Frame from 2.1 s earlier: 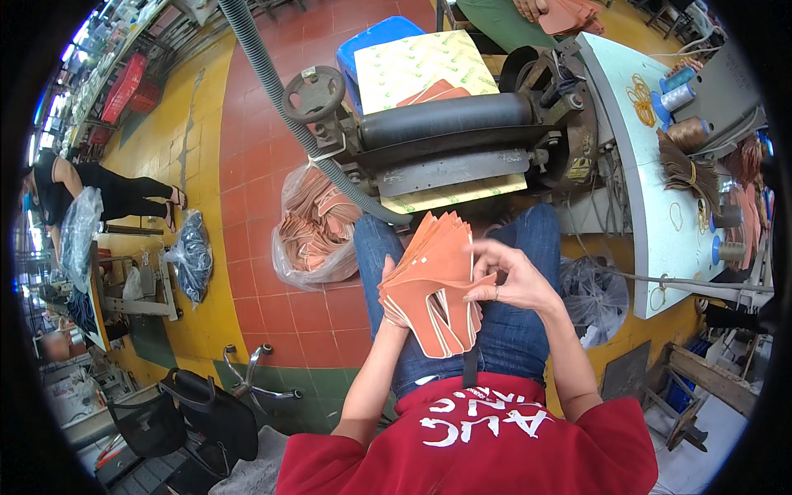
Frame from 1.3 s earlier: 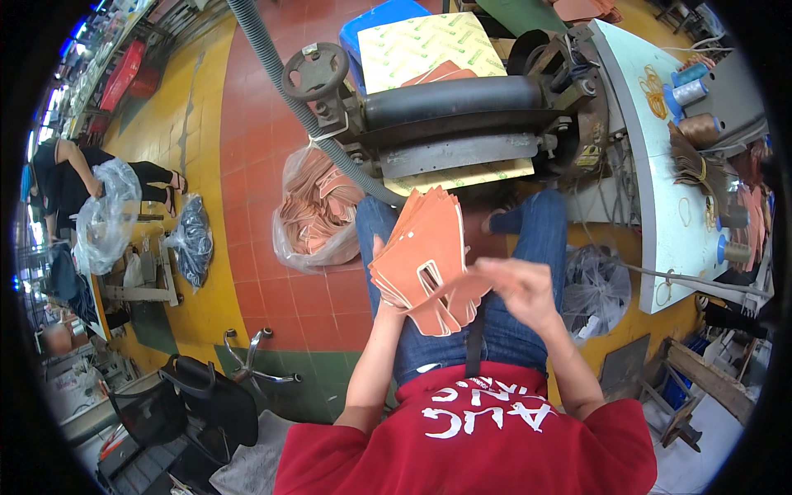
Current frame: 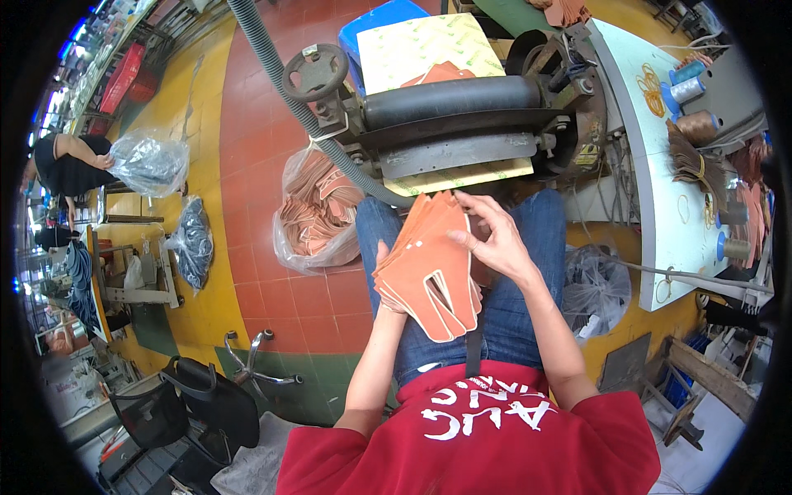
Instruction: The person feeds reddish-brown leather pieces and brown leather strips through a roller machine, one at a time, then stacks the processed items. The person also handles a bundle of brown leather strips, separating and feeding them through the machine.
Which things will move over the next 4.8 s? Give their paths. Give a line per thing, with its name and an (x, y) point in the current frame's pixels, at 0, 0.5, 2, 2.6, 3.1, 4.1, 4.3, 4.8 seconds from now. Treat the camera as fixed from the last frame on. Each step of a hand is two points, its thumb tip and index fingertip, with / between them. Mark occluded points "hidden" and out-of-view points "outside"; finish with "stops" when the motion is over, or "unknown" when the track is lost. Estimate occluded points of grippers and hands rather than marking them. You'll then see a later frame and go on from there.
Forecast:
stack of reddish-brown leather pieces: hidden hidden (408, 262) (430, 272) hidden hidden hidden hidden
reddish-brown slotted leather piece: (433, 270) (437, 273) (443, 139) hidden hidden hidden hidden hidden
reddish-brown slotted leather piece: hidden hidden (408, 267) (436, 268) (457, 257) hidden hidden hidden
reddish-brown slotted leather piece: hidden hidden hidden hidden hidden (435, 249) (437, 248) (494, 175)
right hand: (454, 235)/(462, 201) (460, 245)/(471, 210) (499, 186)/(509, 175) (460, 260)/(466, 246) (491, 252)/(490, 241) (464, 223)/(464, 210) (468, 226)/(474, 214) (500, 197)/(492, 196)

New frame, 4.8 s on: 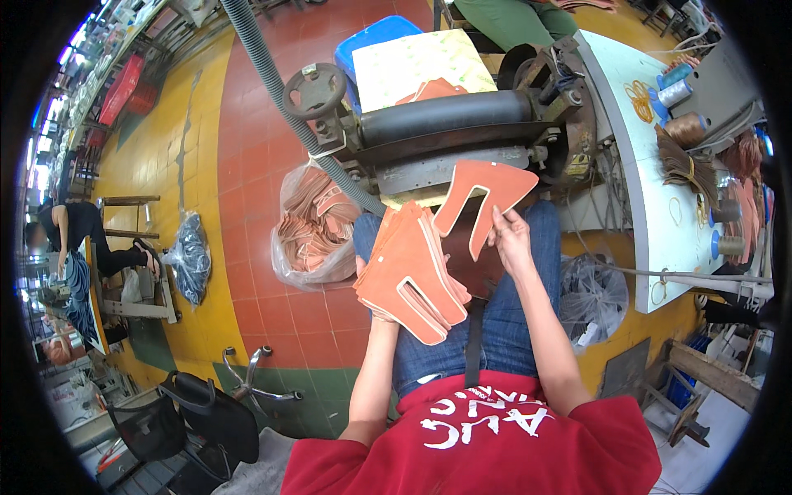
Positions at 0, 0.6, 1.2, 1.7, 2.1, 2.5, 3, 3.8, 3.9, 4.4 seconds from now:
reddish-brown slotted leather piece: (488, 188) (475, 180) (436, 156) hidden hidden hidden hidden hidden hidden hidden
reddish-brown slotted leather piece: hidden hidden hidden hidden (429, 290) (431, 289) (435, 292) (433, 300) (434, 302) (430, 311)
right hand: (494, 209)/(487, 209) (481, 196)/(475, 203) (494, 202)/(486, 212) (447, 263)/(450, 229) (449, 266)/(466, 238) (457, 258)/(471, 250) (458, 256)/(461, 254) (450, 291)/(437, 278) (448, 286)/(437, 276) (443, 304)/(446, 298)

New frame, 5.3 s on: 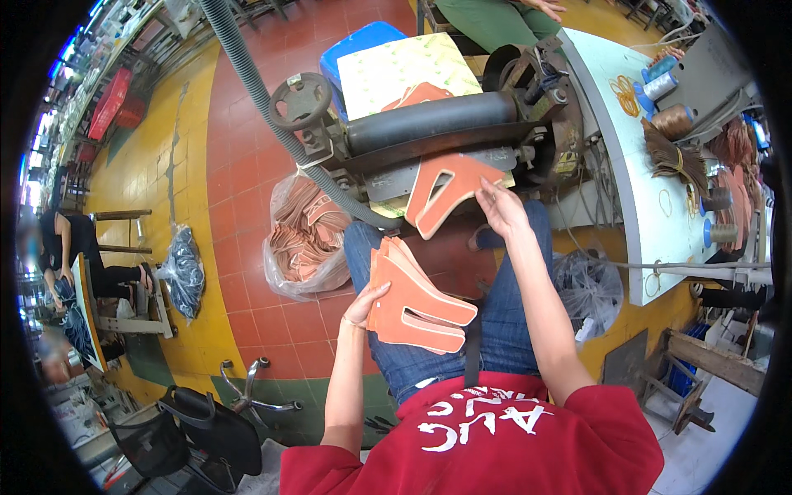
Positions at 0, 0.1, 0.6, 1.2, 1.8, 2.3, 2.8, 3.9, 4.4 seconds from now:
stack of reddish-brown leather pieces: (411, 301) (411, 301) (415, 295) (412, 296) (422, 282) (436, 282) (439, 298) (436, 292) (431, 284)
reddish-brown slotted leather piece: (408, 307) (408, 307) (420, 304) (421, 314) (425, 307) (452, 318) (447, 194) (450, 166) (426, 81)
left hand: (386, 283)/(395, 273) (386, 282)/(396, 272) (395, 264)/(417, 266) (406, 268)/(423, 271) (395, 275)/(411, 272) (415, 271)/(420, 274) (421, 277)/(428, 272) (417, 275)/(425, 273) (405, 269)/(422, 263)
right hand: (486, 177)/(483, 174) (488, 163)/(484, 159) (430, 277)/(437, 257) (426, 312)/(420, 294) (412, 314)/(414, 301) (417, 326)/(420, 318) (466, 239)/(455, 230) (485, 166)/(481, 162) (441, 315)/(448, 269)

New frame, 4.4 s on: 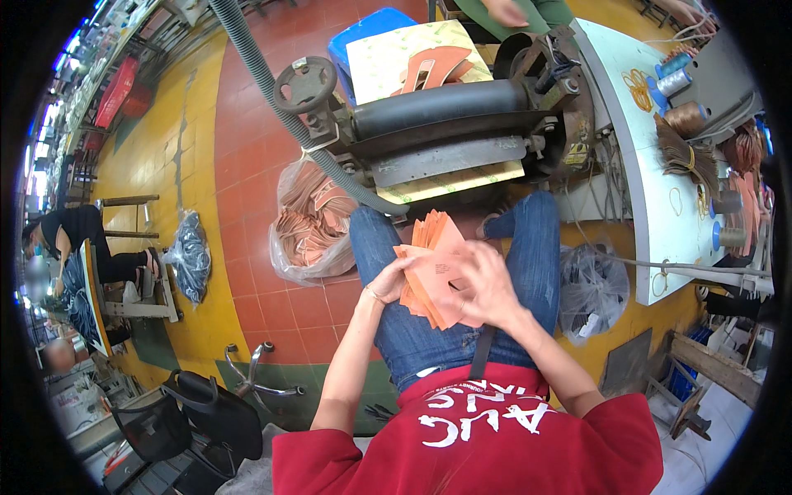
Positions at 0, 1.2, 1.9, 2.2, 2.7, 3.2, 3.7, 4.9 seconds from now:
stack of reddish-brown leather pieces: (436, 272) (442, 257) (422, 298) (432, 281) (409, 277) stops
reddish-brown slotted leather piece: hidden hidden (442, 296) (422, 335) (460, 207) (474, 175) (435, 79) (435, 79)
reddish-brown slotted leather piece: hidden hidden hidden hidden (409, 268) (413, 267) (421, 266) (469, 223)
left hand: (411, 256)/(428, 251) (426, 299)/(430, 252) (380, 270)/(437, 247) (389, 262)/(442, 243) (351, 251)/(407, 224) (359, 249)/(403, 227) (365, 251)/(410, 230) (364, 252)/(415, 230)
right hand: (445, 304)/(453, 258) (469, 298)/(467, 262) (463, 286)/(469, 264) (456, 338)/(444, 326) (473, 196)/(464, 199) (490, 178)/(479, 176) (487, 233)/(483, 229) (489, 220)/(477, 219)

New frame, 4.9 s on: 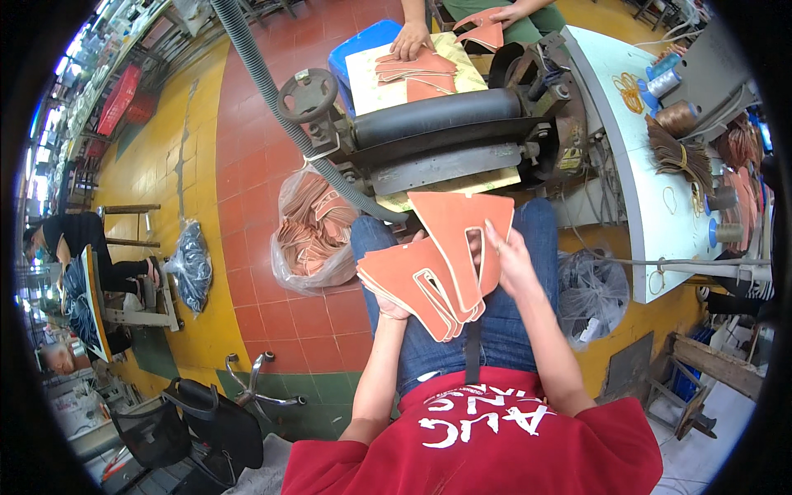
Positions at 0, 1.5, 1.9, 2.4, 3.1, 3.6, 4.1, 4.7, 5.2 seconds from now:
stack of reddish-brown leather pieces: (411, 282) hidden hidden (416, 282) (440, 296) (446, 306) (434, 303) (433, 277) (432, 278)
reddish-brown slotted leather piece: (467, 229) (448, 180) (459, 167) (468, 155) (468, 155) hidden hidden hidden hidden
reddish-brown slotted leather piece: hidden hidden hidden hidden hidden (437, 308) (435, 288) (451, 199) (463, 156)
right hand: (486, 226)/(474, 225) (478, 193)/(468, 195) (492, 187)/(496, 188) (509, 172)/(489, 179) (474, 293)/(459, 272) (454, 284)/(453, 244) (456, 300)/(461, 280) (483, 192)/(476, 192) (498, 186)/(492, 188)

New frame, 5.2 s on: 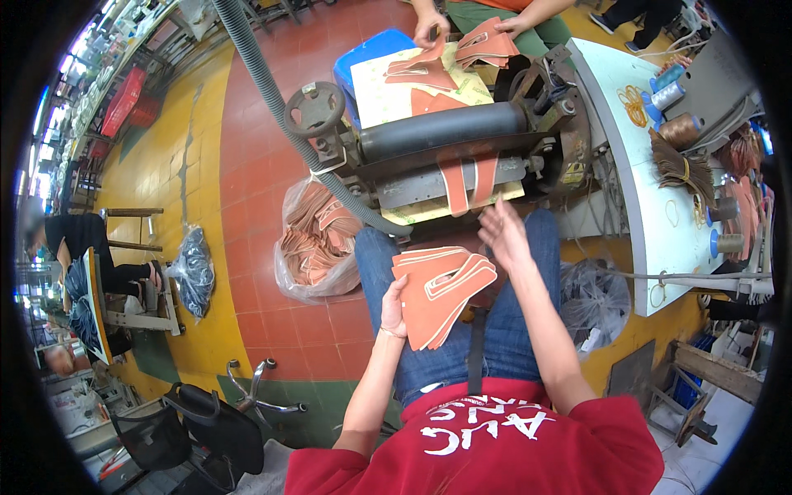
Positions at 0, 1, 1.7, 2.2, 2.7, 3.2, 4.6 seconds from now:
stack of reddish-brown leather pieces: (436, 291) (437, 294) (433, 290) (438, 293) (438, 303) (437, 310) (438, 285)
reddish-brown slotted leather piece: (431, 292) (436, 303) (469, 168) (469, 168) hidden hidden hidden
reddish-brown slotted leather piece: hidden hidden (428, 292) (435, 294) (436, 299) (442, 282) hidden
left hand: (404, 278)/(425, 266) (420, 281)/(437, 271) (408, 281)/(430, 271) (410, 273)/(437, 264) (412, 280)/(435, 271) (422, 278)/(441, 272) (405, 265)/(433, 259)
right hand: (502, 200)/(496, 200) (463, 289)/(467, 276) (507, 178)/(511, 173) (454, 282)/(459, 257) (462, 299)/(444, 286) (450, 315)/(438, 301) (490, 231)/(487, 229)

